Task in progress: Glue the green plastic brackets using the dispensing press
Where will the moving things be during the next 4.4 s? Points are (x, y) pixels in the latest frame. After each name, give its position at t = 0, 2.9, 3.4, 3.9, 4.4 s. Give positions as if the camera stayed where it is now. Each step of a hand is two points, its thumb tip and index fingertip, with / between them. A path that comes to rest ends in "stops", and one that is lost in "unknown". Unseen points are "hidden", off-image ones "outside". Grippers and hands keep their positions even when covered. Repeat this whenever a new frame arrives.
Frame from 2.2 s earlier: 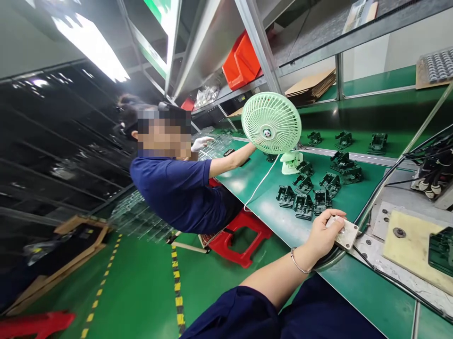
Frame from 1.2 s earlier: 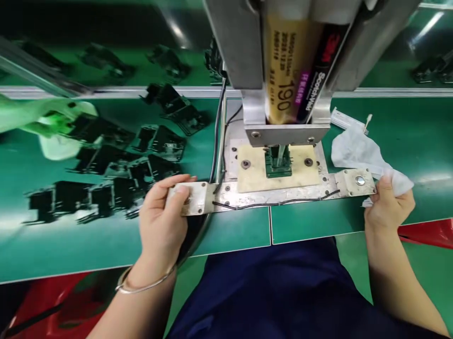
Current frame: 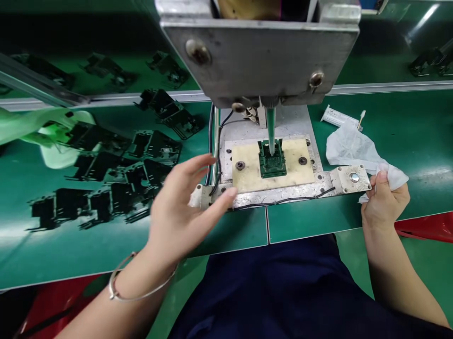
white wiping cloth: (391, 177) (423, 199) (429, 202) (384, 170) (375, 171)
green plastic bracket: hidden (209, 159) (274, 165) (271, 158) (273, 159)
left hand: (235, 190)/(212, 158) (215, 153)/(207, 135) (282, 175)/(267, 150) (277, 176)/(266, 144) (194, 189)/(192, 176)
right hand: (380, 170)/(379, 179) (398, 193)/(399, 187) (405, 195)/(404, 192) (368, 165)/(371, 163) (348, 170)/(359, 165)

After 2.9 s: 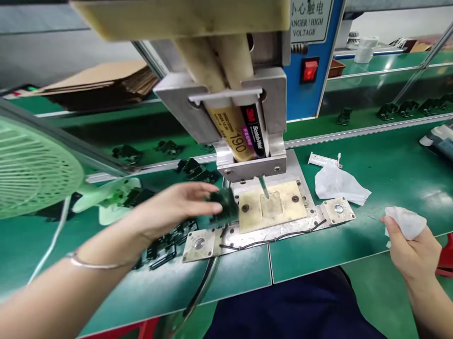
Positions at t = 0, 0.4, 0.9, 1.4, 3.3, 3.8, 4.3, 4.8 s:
white wiping cloth: (406, 222) (412, 225) (368, 199) (361, 200) (349, 194) (354, 201) (360, 201) (360, 200)
green plastic bracket: (224, 206) (272, 205) (270, 199) stops
left hand: (229, 202)/(222, 188) (278, 213)/(266, 193) (276, 214)/(266, 188) (211, 232)/(209, 221) unknown
right hand: (383, 219)/(386, 213) (389, 220)/(391, 218) (351, 196)/(357, 193) (337, 201)/(348, 196) (328, 200)/(335, 190) (334, 201)/(342, 197) (338, 202)/(350, 196) (338, 201)/(351, 192)

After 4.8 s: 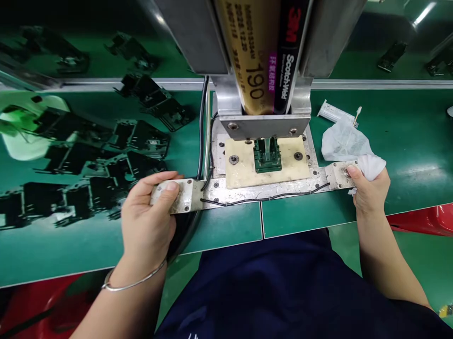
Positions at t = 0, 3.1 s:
green plastic bracket: (268, 155) (305, 214)
left hand: (187, 182)/(174, 176) (323, 250)/(311, 184)

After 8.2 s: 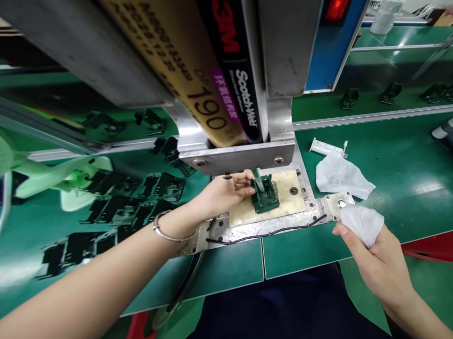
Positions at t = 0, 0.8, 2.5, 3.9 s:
white wiping cloth: (362, 224) (364, 194) (348, 241) (376, 201)
left hand: (261, 192)/(256, 191) (192, 220)/(194, 210) (241, 290)/(244, 290) (217, 217)/(213, 215)
right hand: (341, 227)/(336, 229) (337, 195)/(350, 186) (357, 259)/(324, 233) (360, 195)/(362, 191)

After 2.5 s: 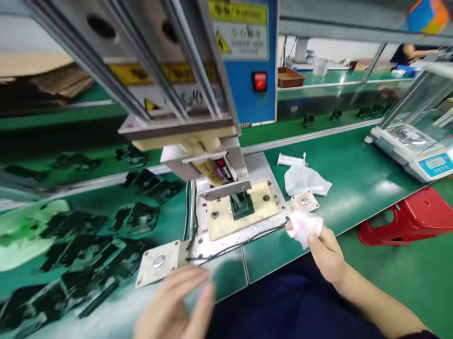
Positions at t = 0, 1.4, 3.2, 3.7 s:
white wiping cloth: (304, 227) (331, 196) (336, 220) (283, 315)
green plastic bracket: (241, 203) (241, 203) (242, 249) (273, 290)
left hand: (221, 292)/(223, 287) (196, 239)/(192, 238) (246, 249)/(240, 235) (273, 326)/(249, 284)
right hand: (309, 237)/(289, 226) (319, 194)/(322, 192) (321, 233)/(321, 223) (284, 309)/(294, 330)

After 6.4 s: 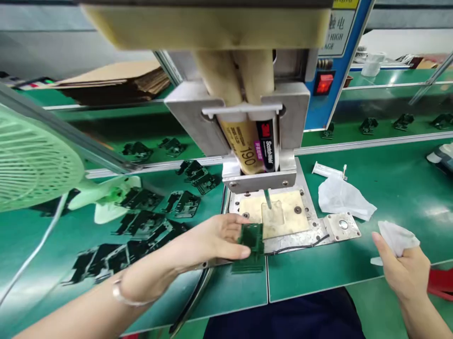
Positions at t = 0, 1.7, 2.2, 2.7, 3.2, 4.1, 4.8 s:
white wiping cloth: (396, 237) (360, 218) (364, 218) stops
green plastic bracket: (250, 247) (273, 213) stops
right hand: (372, 234)/(381, 234) (338, 216)/(347, 208) (340, 216)/(350, 208) stops

